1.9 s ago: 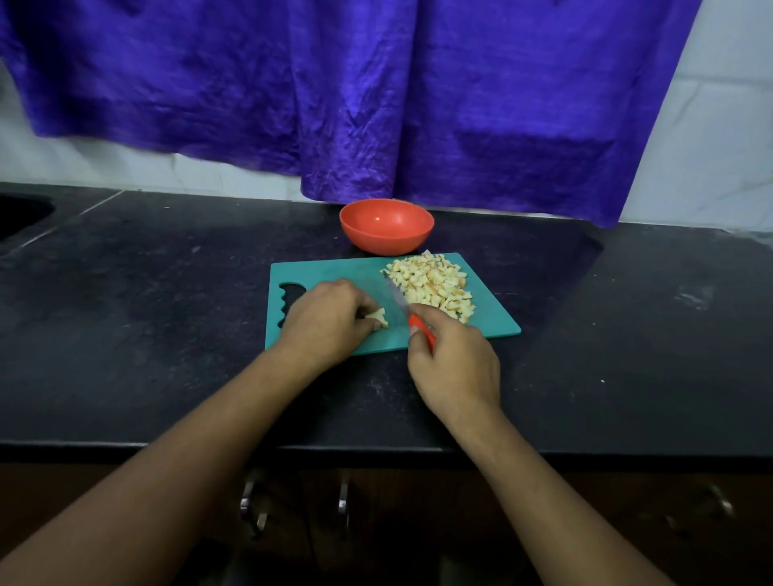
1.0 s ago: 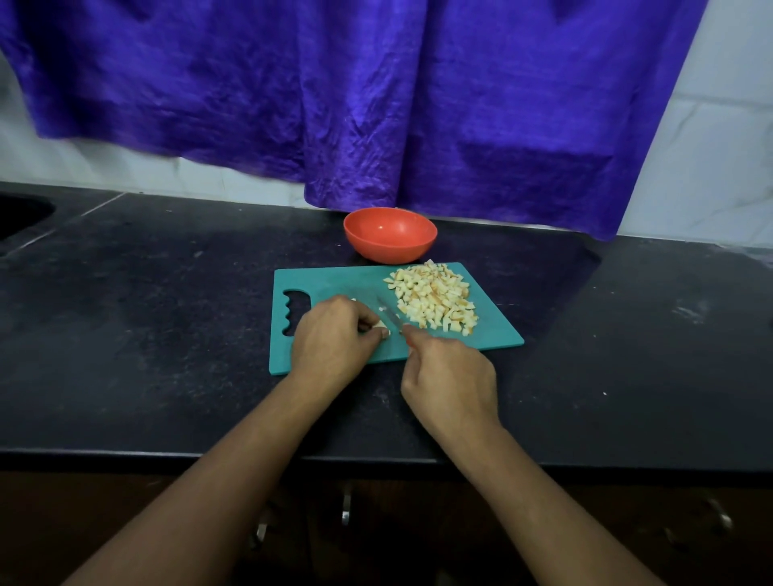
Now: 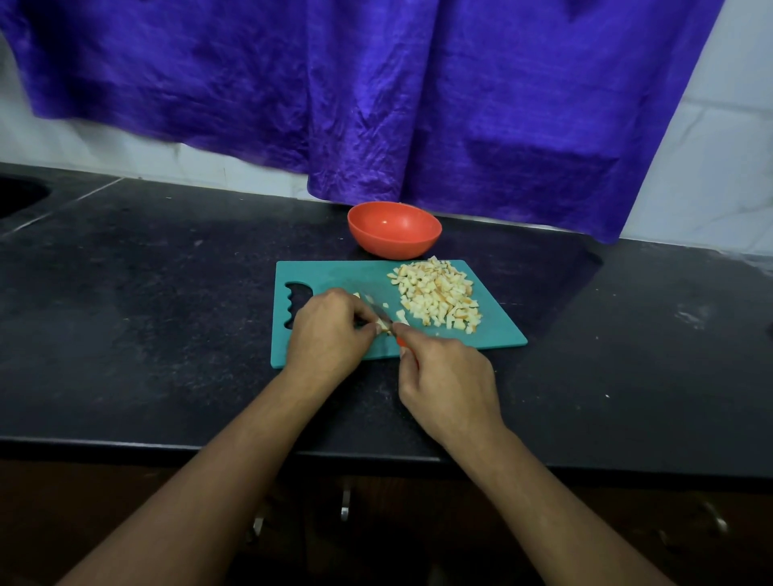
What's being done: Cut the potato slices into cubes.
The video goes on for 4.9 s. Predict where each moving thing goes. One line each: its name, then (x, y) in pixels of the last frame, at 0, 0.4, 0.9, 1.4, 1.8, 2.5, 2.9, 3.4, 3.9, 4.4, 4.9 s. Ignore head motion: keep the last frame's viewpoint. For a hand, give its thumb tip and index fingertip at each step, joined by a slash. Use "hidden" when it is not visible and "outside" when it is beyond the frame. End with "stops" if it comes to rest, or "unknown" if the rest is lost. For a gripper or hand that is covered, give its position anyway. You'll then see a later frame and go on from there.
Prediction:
knife with orange handle: (395, 335) (406, 327) (386, 336) (421, 326) (420, 325) (416, 328) (414, 327) (413, 328) (400, 330) (400, 326) (381, 326)
small bunch of potato strips: (382, 325) (380, 324) (404, 319) hidden hidden hidden hidden hidden hidden hidden hidden
potato slice: (356, 295) (356, 295) (356, 295) (356, 295) (364, 306) (374, 318) (372, 317) stops
left hand: (376, 321)/(379, 316) (377, 320)/(377, 315) (348, 307)/(354, 304) (341, 296)/(344, 285) (362, 304)/(356, 295) (371, 309)/(372, 299) (375, 314)/(368, 303) (370, 316)/(368, 307) (383, 317)/(363, 317) (362, 314)/(362, 310) (358, 315)/(360, 315)
right hand: (401, 342)/(392, 310) (416, 339)/(407, 309) (399, 347)/(385, 320) (426, 331)/(422, 301) (424, 331)/(422, 303) (420, 332)/(417, 302) (419, 332)/(416, 300) (417, 333)/(415, 301) (403, 335)/(399, 302) (402, 331)/(397, 299) (390, 339)/(380, 305)

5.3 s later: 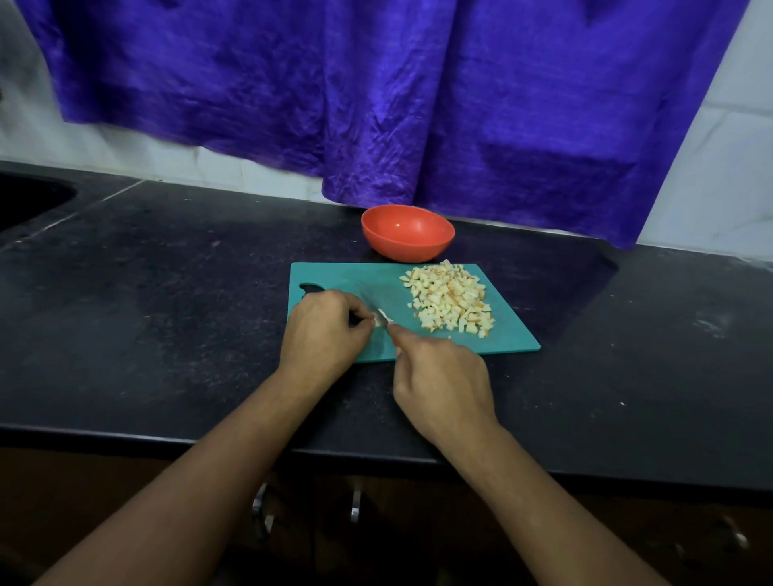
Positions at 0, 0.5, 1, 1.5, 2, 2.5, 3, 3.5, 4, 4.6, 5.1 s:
knife with orange handle: (388, 326) (381, 332) (380, 329) (416, 320) (426, 319) (424, 321) (395, 333) (397, 328) (388, 335) (389, 336) (413, 328)
left hand: (369, 317)/(372, 316) (363, 319)/(360, 309) (357, 318)/(358, 306) (352, 321)/(369, 296) (361, 323)/(403, 321) (379, 314)/(385, 306) (374, 317)/(371, 310) (374, 316)/(371, 306) (368, 321)/(363, 292) (363, 320)/(359, 298) (387, 303)/(399, 296)
right hand: (397, 343)/(386, 309) (393, 348)/(380, 314) (392, 348)/(379, 317) (420, 326)/(417, 299) (431, 323)/(430, 299) (429, 323)/(427, 299) (401, 342)/(395, 306) (404, 341)/(395, 306) (396, 346)/(385, 313) (399, 345)/(386, 312) (415, 337)/(408, 302)

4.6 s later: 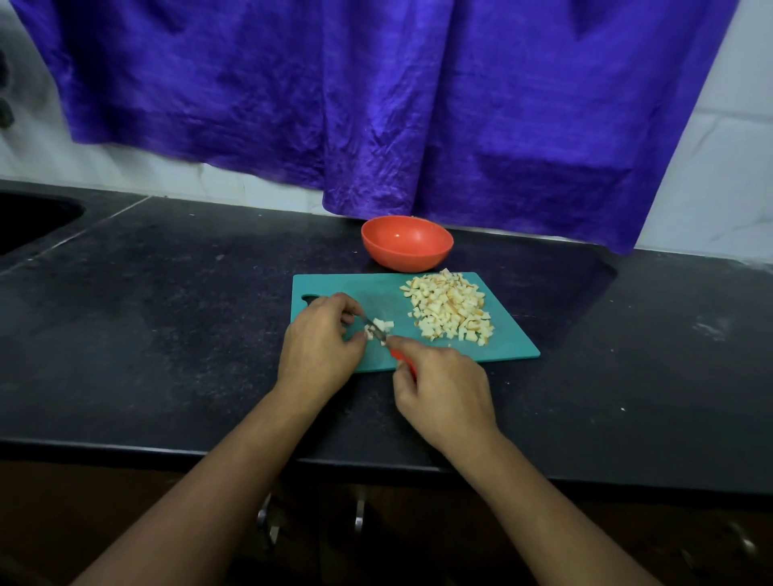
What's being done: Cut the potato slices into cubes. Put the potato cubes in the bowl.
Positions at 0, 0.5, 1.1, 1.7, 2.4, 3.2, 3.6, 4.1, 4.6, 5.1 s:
knife with orange handle: (389, 346) (412, 337) (419, 330) (436, 326) (572, 342) (565, 343) stops
potato slice: (378, 329) (386, 331) (386, 331) (384, 326) (406, 322) (398, 321) (387, 326) hidden hidden hidden
pile of potato cubes: (448, 307) (448, 307) (448, 307) (448, 307) (448, 307) (448, 307) (448, 307) (434, 310) (433, 319) (435, 317)
left hand: (364, 330)/(360, 308) (387, 313)/(399, 306) (381, 297)/(375, 298) (400, 339)/(386, 315) (416, 325)/(417, 319) (393, 313)/(397, 304) (380, 327)/(378, 299) (412, 326)/(407, 304) (411, 290)/(421, 284) (408, 289)/(422, 277)
right hand: (399, 354)/(386, 322) (415, 346)/(407, 311) (426, 342)/(421, 315) (436, 335)/(442, 314) (585, 343)/(576, 343) (503, 324)/(509, 310) (492, 328)/(504, 322) (434, 324)/(451, 296) (439, 270)/(440, 287) (444, 283)/(434, 277)

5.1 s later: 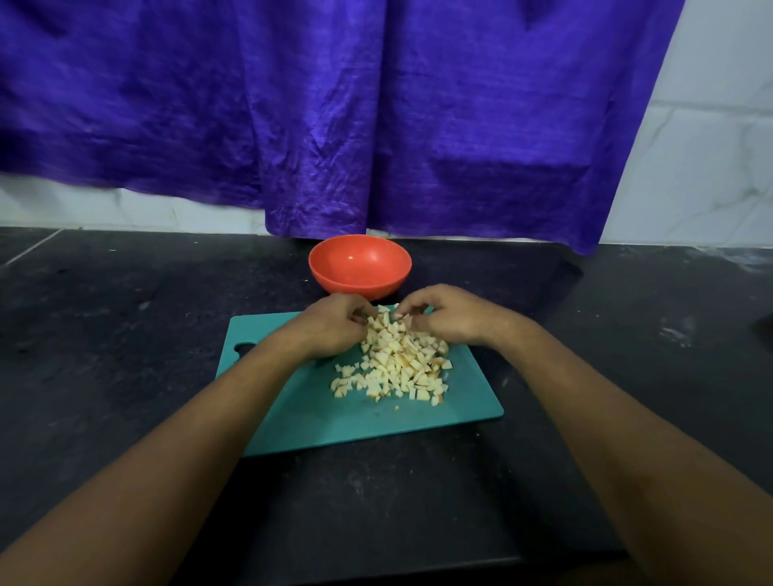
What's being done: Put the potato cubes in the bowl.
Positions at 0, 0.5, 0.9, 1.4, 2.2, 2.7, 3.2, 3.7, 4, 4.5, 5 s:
pile of potato cubes: (396, 356) (394, 353) (392, 341) (382, 246) (395, 356) (398, 356) (395, 344) (388, 264) (365, 259) (391, 360) (391, 360)
left hand: (363, 330)/(379, 312) (383, 357)/(391, 320) (377, 344)/(382, 320) (362, 258)/(370, 244) (363, 258)/(372, 252) (393, 385)/(398, 328) (386, 358)/(391, 330) (375, 285)/(378, 264) (357, 259)/(363, 247) (358, 271)/(362, 270) (357, 313)/(365, 306)
right hand: (402, 321)/(391, 313) (400, 361)/(391, 319) (391, 337)/(386, 319) (372, 253)/(368, 245) (422, 279)/(416, 275) (414, 382)/(402, 326) (404, 360)/(399, 329) (393, 288)/(388, 271) (379, 257)/(371, 252) (421, 257)/(415, 258) (419, 304)/(401, 295)

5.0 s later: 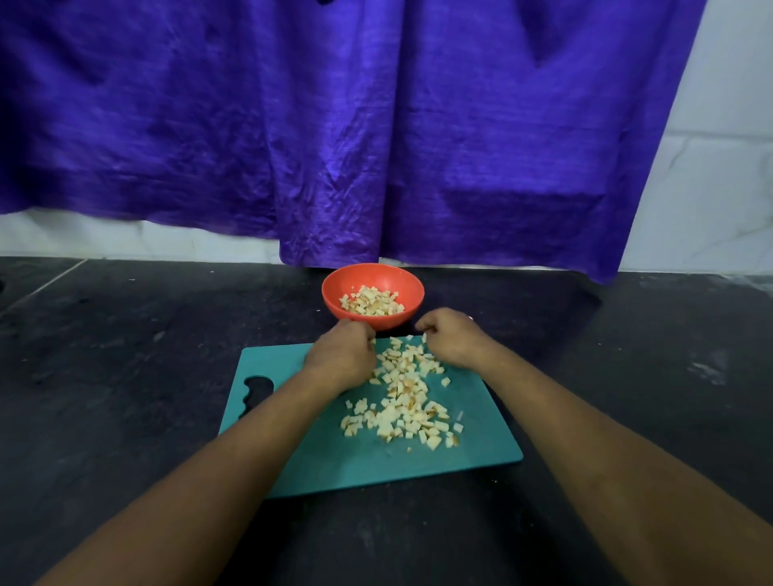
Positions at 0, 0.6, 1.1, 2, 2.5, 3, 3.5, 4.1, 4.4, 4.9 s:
pile of potato cubes: (403, 395) (402, 394) (405, 400) (399, 384) (401, 342) (375, 297) (373, 301) (373, 301) (396, 398) (396, 389)
left hand: (369, 346)/(377, 338) (370, 351)/(393, 349) (370, 380)/(384, 368) (385, 404)/(393, 369) (385, 362)/(393, 336) (367, 274)/(374, 271) (365, 277)/(362, 267) (357, 442)/(349, 404) (375, 407)/(386, 382) (382, 436)/(395, 433)
right hand: (431, 337)/(414, 327) (419, 348)/(392, 354) (432, 359)/(413, 357) (399, 403)/(392, 368) (402, 361)/(398, 342) (388, 275)/(384, 270) (404, 264)/(396, 258) (451, 440)/(448, 407) (415, 397)/(400, 376) (426, 421)/(396, 439)

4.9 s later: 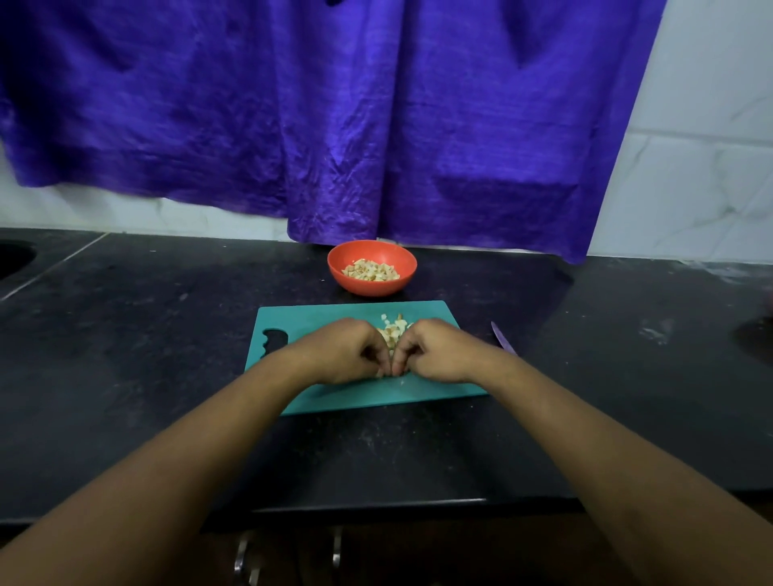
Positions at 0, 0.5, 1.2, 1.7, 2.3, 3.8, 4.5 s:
pile of potato cubes: (391, 340) (385, 339) (388, 334) (395, 332) (403, 322) (371, 270) (371, 270)
left hand: (380, 371)/(391, 369) (372, 344)/(378, 331) (381, 351)/(383, 331) (377, 343)/(388, 321) (387, 298)/(410, 294) (355, 304)/(363, 299) (365, 321)/(373, 311)
right hand: (417, 360)/(392, 373) (410, 341)/(395, 336) (396, 350)/(385, 327) (390, 337)/(382, 329) (416, 304)/(385, 309) (383, 228)/(372, 241) (398, 337)/(392, 336)

